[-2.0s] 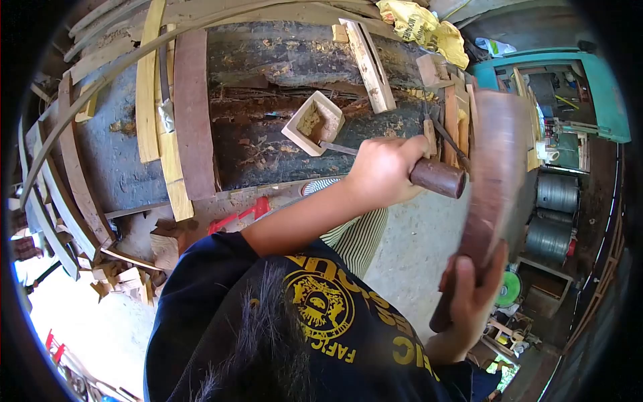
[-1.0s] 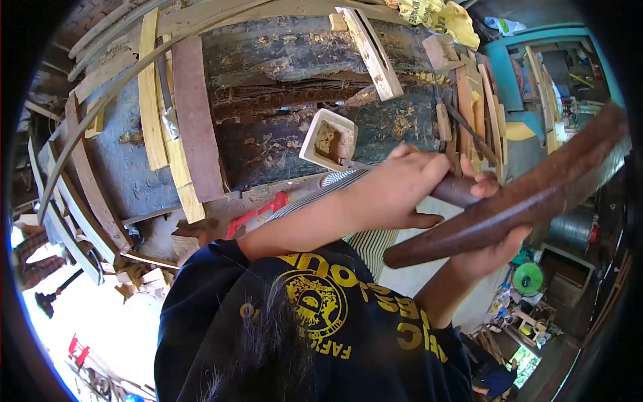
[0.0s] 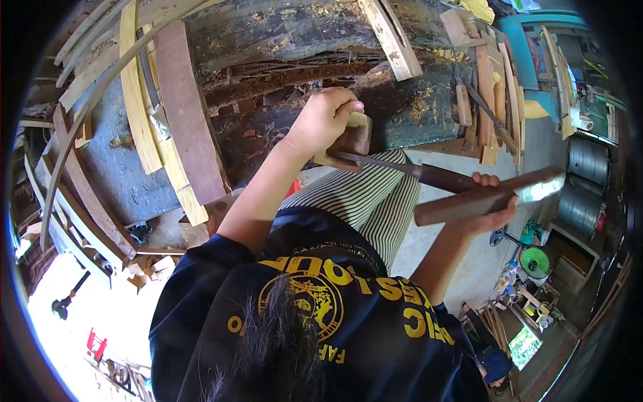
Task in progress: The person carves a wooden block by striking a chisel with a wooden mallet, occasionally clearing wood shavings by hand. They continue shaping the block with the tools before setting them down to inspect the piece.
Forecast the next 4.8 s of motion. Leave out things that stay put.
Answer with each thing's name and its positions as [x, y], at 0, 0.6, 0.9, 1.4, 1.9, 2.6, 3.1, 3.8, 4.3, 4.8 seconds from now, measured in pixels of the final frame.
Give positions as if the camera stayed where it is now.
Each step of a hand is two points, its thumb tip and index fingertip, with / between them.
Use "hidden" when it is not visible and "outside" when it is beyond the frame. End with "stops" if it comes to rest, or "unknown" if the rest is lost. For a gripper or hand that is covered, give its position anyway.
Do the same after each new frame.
wood-handled chisel: [430, 175] [468, 236] [462, 226] [455, 213] [442, 196] [445, 187] [445, 177] [445, 174] [445, 172] [439, 171]
dark wooden club mallet: [489, 199] [519, 281] [510, 285] [503, 261] [475, 245] [487, 243] [556, 301] [568, 305] [530, 276] [543, 244]
left hand: [356, 108]/[354, 107] [364, 196]/[370, 160] [453, 239]/[471, 213] [465, 214]/[462, 202] [458, 201]/[454, 184] [460, 189]/[451, 169] [459, 182]/[449, 163] [458, 177]/[448, 158] [447, 176]/[448, 160] [451, 170]/[443, 159]
right hand: [520, 203]/[499, 178] [539, 298]/[544, 267] [539, 301]/[543, 274] [490, 262]/[493, 248] [457, 247]/[468, 237] [475, 252]/[485, 233] [546, 333]/[521, 292] [544, 336]/[554, 290] [509, 295]/[519, 255] [522, 299]/[545, 254]

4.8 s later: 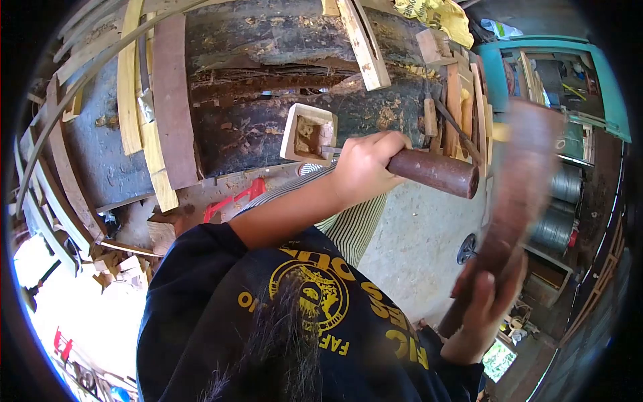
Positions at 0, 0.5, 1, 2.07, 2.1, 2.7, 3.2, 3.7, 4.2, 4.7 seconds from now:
hollowed pale wooden block: [309, 135] [309, 135] [309, 135] [309, 135] [309, 135] [321, 138] [308, 128] [310, 129] [315, 127] [308, 109]
wood-handled chisel: [399, 163] [398, 160] [399, 162] [392, 160] [392, 160] [301, 76] [379, 191] [381, 189] [408, 169] [414, 177]
dark wooden club mallet: [505, 223] [560, 262] [546, 271] [481, 195] [481, 198] [503, 244] [483, 256] [477, 251] [479, 245] [477, 245]
left hand: [411, 163]/[403, 151] [404, 164]/[400, 149] [406, 165]/[400, 149] [398, 164]/[396, 145] [398, 165]/[396, 147] [335, 105]/[322, 105] [382, 208]/[382, 190] [379, 208]/[380, 190] [409, 176]/[409, 160] [412, 181]/[417, 164]
right hand: [490, 276]/[510, 236] [509, 273]/[526, 237] [518, 260]/[515, 225] [454, 246]/[484, 214] [456, 247]/[483, 213] [511, 273]/[491, 225] [502, 266]/[471, 248] [497, 260]/[464, 245] [500, 255]/[464, 242] [497, 253]/[462, 240]

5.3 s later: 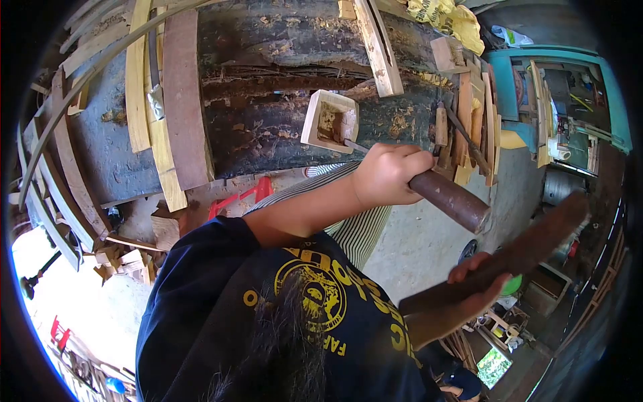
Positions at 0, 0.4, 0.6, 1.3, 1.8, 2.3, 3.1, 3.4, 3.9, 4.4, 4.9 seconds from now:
hollowed pale wooden block: [331, 122] [331, 122] [331, 122] [331, 122] [331, 122] [331, 122] [332, 133] [332, 136] [332, 135] [344, 125] [329, 118]
wood-handled chisel: [419, 181] [422, 179] [424, 175] [425, 165] [424, 164] [420, 161] [420, 178] [420, 162] [429, 208] [414, 264] [412, 267]
dark wooden club mallet: [502, 263] [496, 238] [532, 293] [544, 296] [537, 286] [487, 210] [515, 201] [509, 170] [485, 240] [458, 285] [451, 284]
left hand: [421, 184]/[427, 168] [423, 182]/[428, 166] [426, 179]/[430, 164] [425, 164]/[427, 154] [422, 164]/[424, 151] [420, 163]/[421, 151] [377, 141]/[371, 105] [323, 105]/[328, 107] [331, 136]/[315, 94] [316, 127]/[331, 112] [314, 123]/[327, 118]
right hand: [517, 282]/[482, 264] [465, 286]/[490, 253] [510, 307]/[495, 275] [525, 293]/[507, 275] [525, 283]/[511, 262] [468, 249]/[487, 227] [530, 234]/[491, 176] [535, 185]/[503, 150] [511, 251]/[506, 220] [476, 293]/[471, 272] [466, 292]/[456, 274]

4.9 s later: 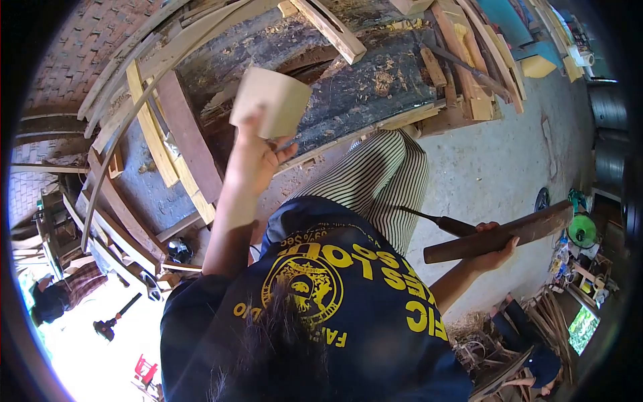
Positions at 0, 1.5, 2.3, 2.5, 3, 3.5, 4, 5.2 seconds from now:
hollowed pale wooden block: [271, 103] [270, 117] [303, 125] [304, 125] [307, 130] [298, 132] stops
wood-handled chisel: [449, 225] [439, 210] [440, 212] [439, 212] [436, 214] [429, 191] [393, 146] [360, 94]
dark wooden club mallet: [499, 236] [493, 206] [492, 208] [494, 207] [493, 210] [512, 245] [526, 193] [555, 184]
left hand: [256, 112]/[281, 103] [234, 131]/[271, 109] [306, 154]/[274, 108] [306, 153]/[291, 112] [305, 159]/[300, 125] [424, 197]/[434, 177] [405, 133]/[388, 130] [373, 90]/[354, 80]
right hand: [518, 242]/[502, 223] [506, 204]/[496, 194] [507, 206]/[498, 196] [507, 205]/[497, 197] [508, 212]/[494, 200] [553, 257]/[545, 205] [559, 211]/[530, 153] [575, 215]/[541, 161]

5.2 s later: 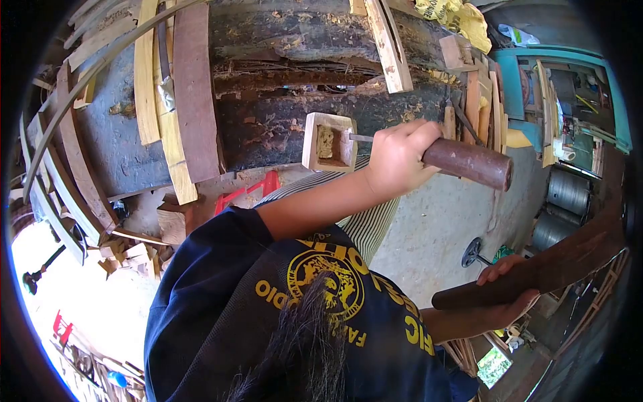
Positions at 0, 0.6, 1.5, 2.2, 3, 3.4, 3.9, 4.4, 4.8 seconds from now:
wood-handled chisel: [431, 153] [430, 142] [430, 148] [426, 139] [419, 139] [412, 155] [417, 163] [413, 158] [413, 156]
dark wooden club mallet: [535, 273] [528, 223] [567, 266] [560, 223] [564, 220] [483, 189] [556, 244] [536, 231] [509, 208]
left hand: [441, 154]/[435, 139] [443, 147]/[433, 134] [440, 149]/[432, 139] [436, 143]/[430, 130] [428, 147]/[424, 132] [421, 156]/[417, 144] [434, 158]/[424, 152] [429, 150]/[415, 146] [430, 148]/[417, 146]
right hand: [543, 294]/[528, 255] [514, 289]/[530, 250] [558, 268]/[559, 238] [557, 250]/[555, 224] [524, 229]/[525, 207] [476, 233]/[486, 206] [551, 280]/[550, 247] [522, 261]/[528, 225] [500, 273]/[532, 230]

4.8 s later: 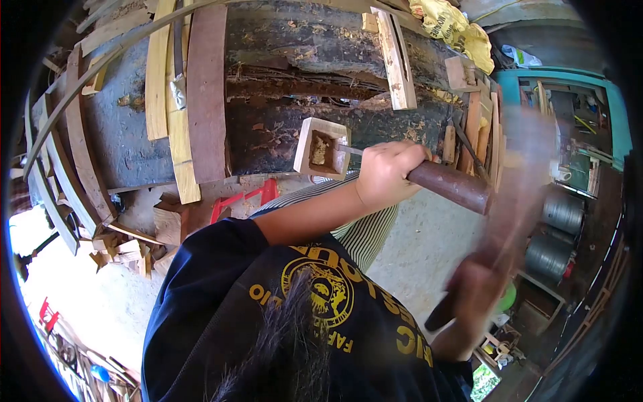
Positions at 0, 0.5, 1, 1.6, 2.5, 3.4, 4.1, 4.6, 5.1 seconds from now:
hollowed pale wooden block: [323, 149] [323, 149] [323, 149] [323, 149] [321, 146] [327, 152] [324, 158] [324, 158] [339, 162]
wood-handled chisel: [416, 172] [411, 172] [419, 233] [404, 216] [405, 224] [403, 223] [407, 253] [410, 197] [306, 139]
dark wooden club mallet: [504, 223] [490, 215] [505, 258] [459, 251] [445, 254] [441, 254] [458, 279] [471, 271] [465, 262]
left hand: [432, 165]/[420, 162] [426, 163]/[415, 162] [416, 244]/[421, 229] [397, 215]/[407, 206] [288, 131]/[314, 132] [322, 182]/[321, 172] [399, 255]/[407, 246] [386, 208]/[396, 177] [323, 144]/[337, 125]
right hand: [495, 283]/[526, 244] [477, 256]/[492, 227] [505, 278]/[479, 255] [461, 285]/[446, 248] [448, 282]/[423, 255] [445, 279]/[426, 251] [456, 308]/[445, 270] [480, 295]/[461, 260] [471, 288]/[434, 269]

